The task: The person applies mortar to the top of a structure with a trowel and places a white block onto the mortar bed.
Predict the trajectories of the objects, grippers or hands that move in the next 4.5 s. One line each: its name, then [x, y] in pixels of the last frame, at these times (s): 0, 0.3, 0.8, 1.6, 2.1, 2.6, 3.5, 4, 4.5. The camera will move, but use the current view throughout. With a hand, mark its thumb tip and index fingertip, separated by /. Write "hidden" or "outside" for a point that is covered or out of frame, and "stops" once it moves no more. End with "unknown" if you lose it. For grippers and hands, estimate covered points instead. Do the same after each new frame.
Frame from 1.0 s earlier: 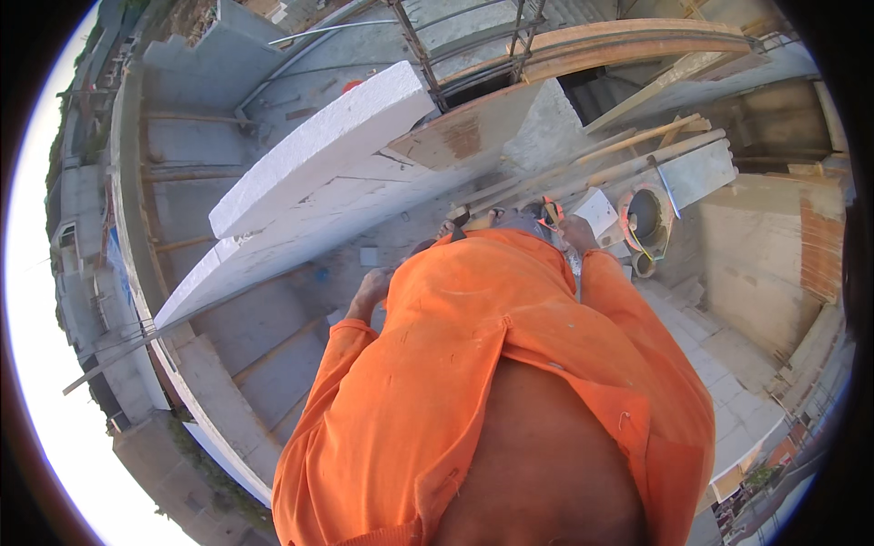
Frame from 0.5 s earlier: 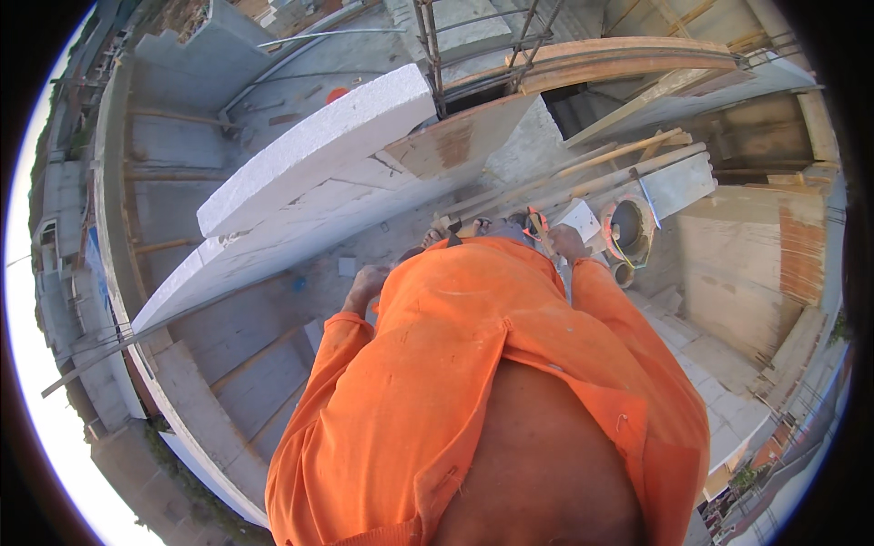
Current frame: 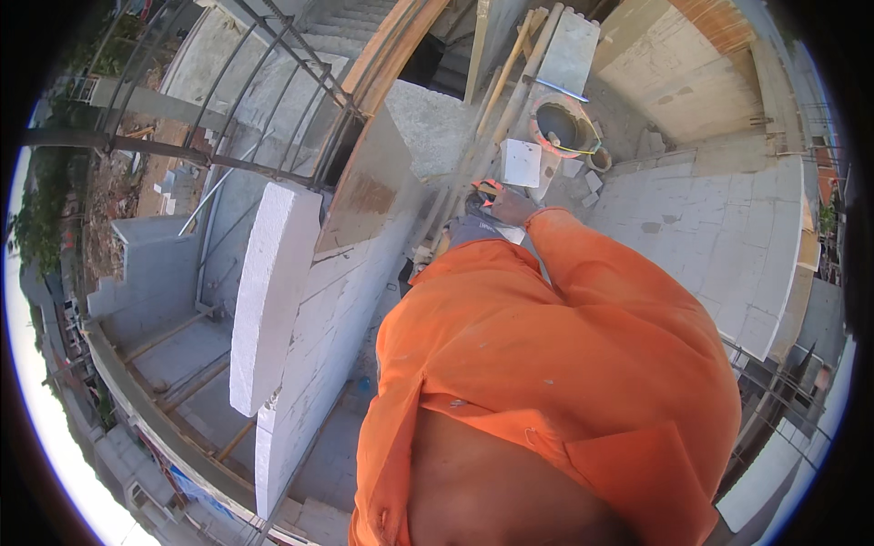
left hand: [393, 364]/[393, 367] [375, 343]/[376, 347] [377, 306]/[379, 304] [259, 222]/[257, 229] [248, 231]/[242, 240] [249, 230]/[244, 237] [500, 199]/[498, 196] [566, 148]/[560, 146] [543, 161]/[542, 165]
right hand: [503, 214]/[501, 213] [510, 237]/[507, 238] [526, 239]/[521, 241] [535, 223]/[538, 222] [532, 266]/[530, 266] [549, 278]/[544, 280] [579, 169]/[586, 173] [598, 154]/[595, 156] [577, 127]/[576, 130]

